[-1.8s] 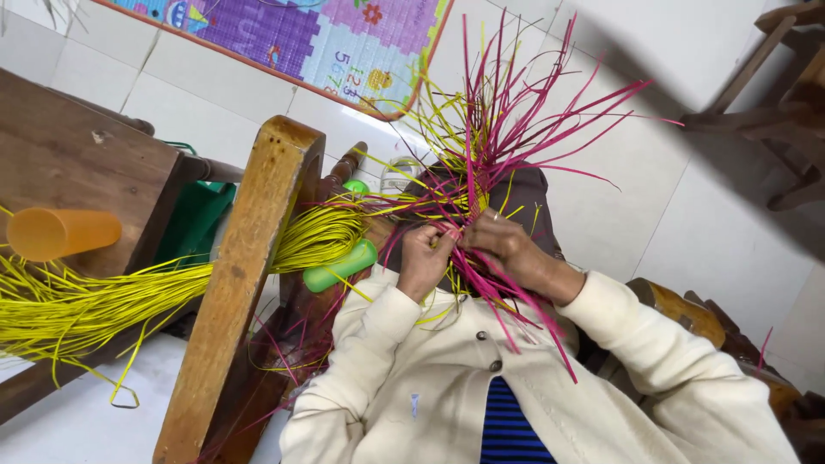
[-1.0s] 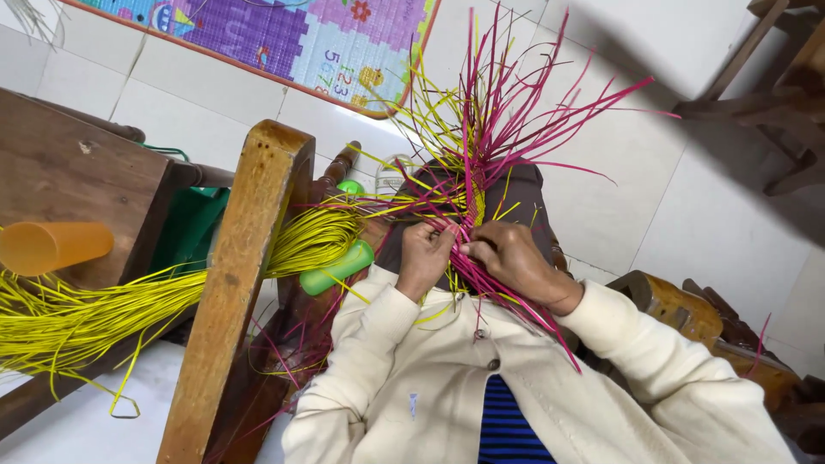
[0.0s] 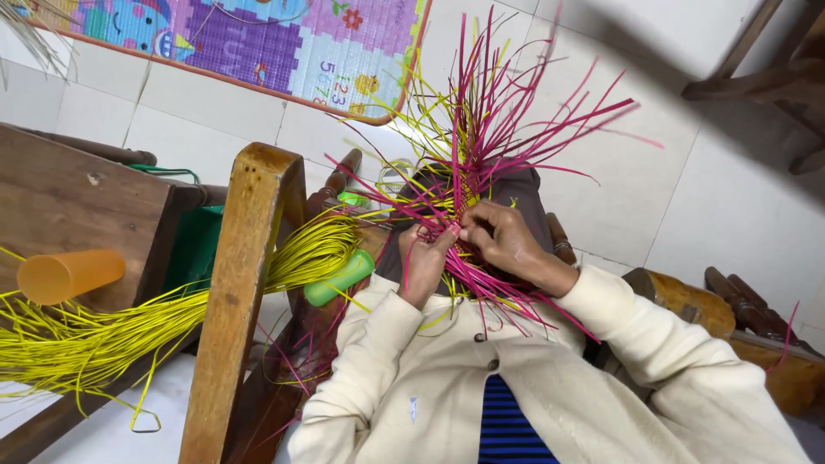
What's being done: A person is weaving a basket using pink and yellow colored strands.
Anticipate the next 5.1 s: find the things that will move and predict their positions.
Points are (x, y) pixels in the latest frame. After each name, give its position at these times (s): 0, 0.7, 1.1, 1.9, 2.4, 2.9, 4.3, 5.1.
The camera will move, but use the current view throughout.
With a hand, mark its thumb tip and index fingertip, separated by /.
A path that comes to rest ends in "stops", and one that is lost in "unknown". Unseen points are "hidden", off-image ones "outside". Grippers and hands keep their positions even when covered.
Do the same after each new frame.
left hand: (456, 228)/(454, 224) (459, 227)/(463, 229) (451, 223)/(449, 212) (446, 214)/(441, 208) (447, 224)/(438, 221) (426, 239)/(427, 237) (437, 229)/(440, 227) (441, 222)/(445, 224)
right hand: (462, 235)/(461, 231) (463, 227)/(451, 216) (479, 188)/(478, 182) (451, 221)/(448, 224) (389, 318)/(392, 325) (465, 235)/(465, 239) (442, 224)/(440, 219) (455, 231)/(454, 232)

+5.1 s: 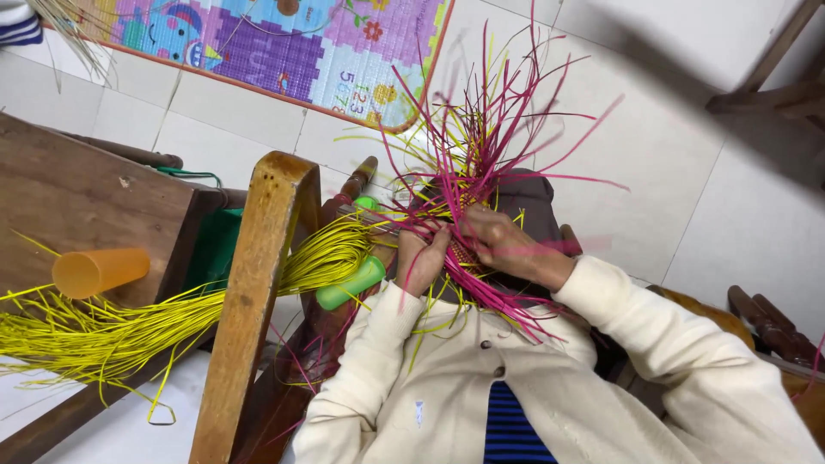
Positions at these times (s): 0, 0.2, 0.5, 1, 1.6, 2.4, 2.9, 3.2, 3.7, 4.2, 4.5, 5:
left hand: (450, 230)/(455, 232) (458, 234)/(457, 242) (450, 232)/(451, 229) (450, 225)/(449, 239) (430, 255)/(432, 251) (437, 254)/(442, 250) (443, 249)/(443, 249) (446, 249)/(436, 258) (452, 250)/(445, 248) (449, 251)/(447, 247) (445, 253)/(449, 249) (442, 250)/(449, 250)
right hand: (463, 240)/(462, 241) (461, 225)/(459, 228) (461, 220)/(455, 219) (463, 273)/(460, 272) (444, 250)/(435, 249) (441, 250)/(443, 253) (449, 249)/(445, 250) (453, 246)/(451, 247) (452, 246)/(452, 248) (446, 250)/(452, 251) (438, 244)/(444, 242) (461, 245)/(456, 248)

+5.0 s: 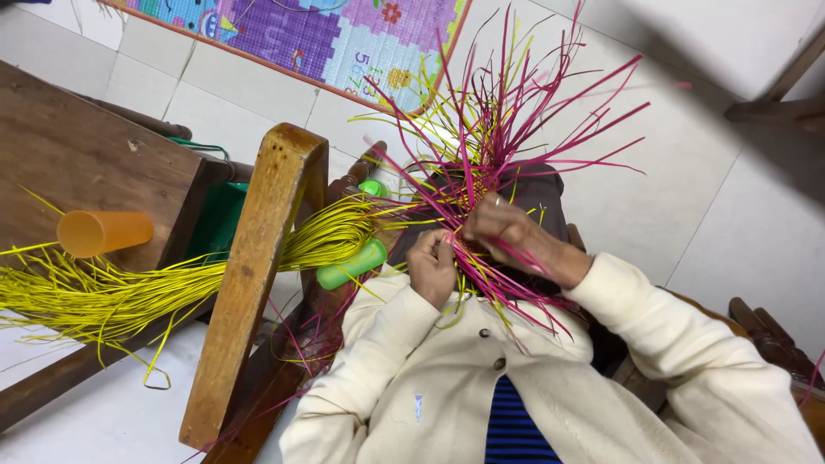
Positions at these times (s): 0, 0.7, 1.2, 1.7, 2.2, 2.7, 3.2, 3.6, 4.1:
left hand: (448, 236)/(455, 236) (453, 234)/(458, 238) (459, 232)/(463, 235) (454, 238)/(460, 226) (461, 226)/(466, 230) (465, 223)/(463, 230) (468, 219)/(471, 217) (468, 216)/(463, 219) (457, 222)/(459, 228)
right hand: (468, 231)/(463, 234) (473, 235)/(459, 237) (466, 233)/(466, 233) (458, 218)/(460, 222) (475, 231)/(472, 236) (482, 245)/(479, 243) (480, 220)/(476, 219) (429, 274)/(420, 274) (461, 200)/(456, 197)

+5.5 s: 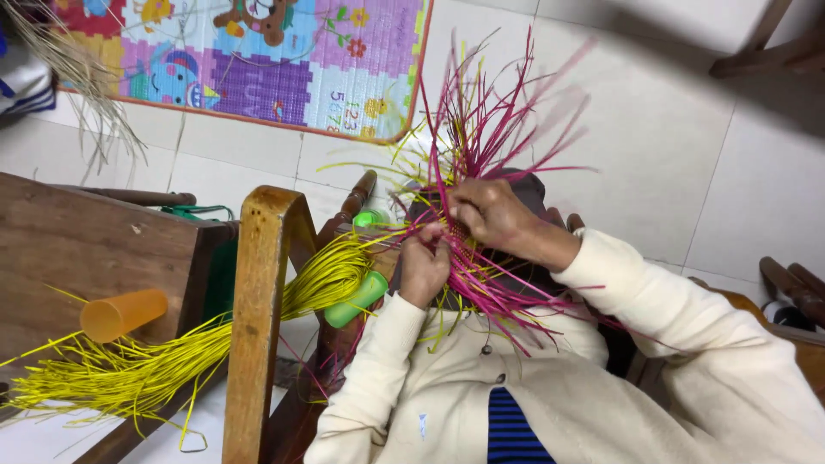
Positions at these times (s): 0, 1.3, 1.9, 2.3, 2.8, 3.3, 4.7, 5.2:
left hand: (444, 242)/(445, 239) (446, 232)/(446, 243) (429, 260)/(431, 257) (428, 259)/(434, 255) (435, 257)/(434, 254) (433, 255)/(438, 252) (446, 247)/(450, 251) (448, 246)/(447, 254)
right hand: (453, 212)/(451, 217) (464, 259)/(456, 264) (431, 253)/(426, 251) (420, 249)/(424, 250) (427, 242)/(422, 244) (435, 231)/(435, 238) (443, 230)/(436, 230) (454, 238)/(450, 241)

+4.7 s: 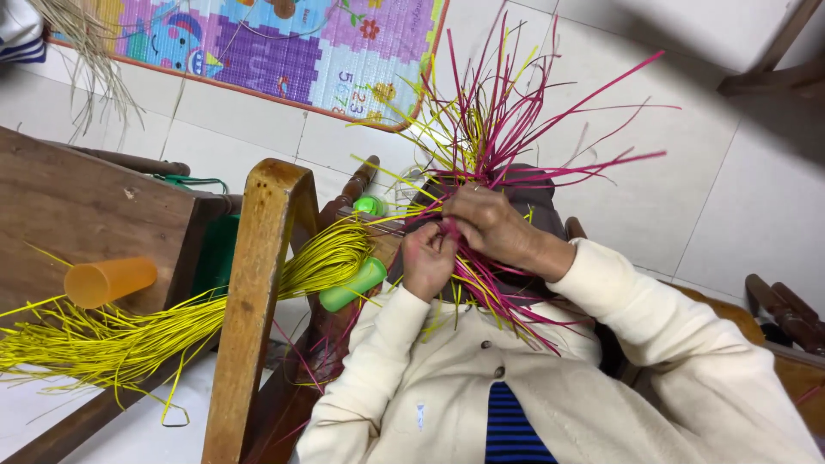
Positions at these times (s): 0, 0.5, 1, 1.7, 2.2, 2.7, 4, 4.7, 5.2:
left hand: (452, 237)/(456, 241) (454, 235)/(453, 244) (435, 243)/(438, 239) (426, 252)/(428, 241) (438, 251)/(441, 249) (439, 246)/(444, 245) (460, 229)/(460, 221) (452, 227)/(447, 224) (443, 236)/(447, 230)
right hand: (453, 219)/(446, 218) (463, 227)/(460, 230) (451, 259)/(458, 247) (459, 256)/(452, 249) (430, 247)/(427, 239) (456, 251)/(466, 253) (469, 226)/(462, 224) (451, 258)/(447, 257) (446, 198)/(440, 199)

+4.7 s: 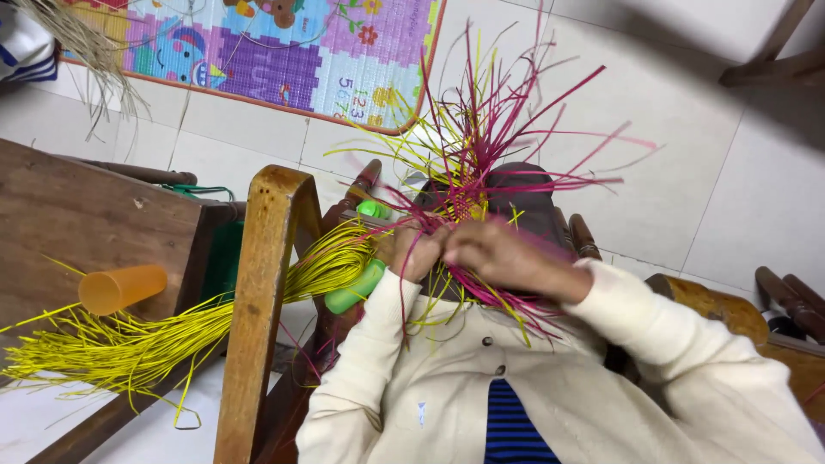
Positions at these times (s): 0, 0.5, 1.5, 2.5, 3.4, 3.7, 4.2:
pink and yellow partly woven basket: (464, 206) (466, 206) (465, 207) (461, 207) (451, 216) (449, 211) (437, 212)
left hand: (453, 225)/(448, 223) (444, 234)/(447, 229) (448, 224)/(436, 226) (438, 224)/(424, 226) (434, 239)/(440, 242) (439, 245)/(442, 251) (428, 236)/(431, 238)
right hand: (450, 255)/(446, 255) (444, 196)/(438, 198) (451, 204)/(452, 204) (451, 261)/(457, 242) (464, 223)/(465, 220) (469, 224)/(468, 226) (452, 231)/(447, 222)

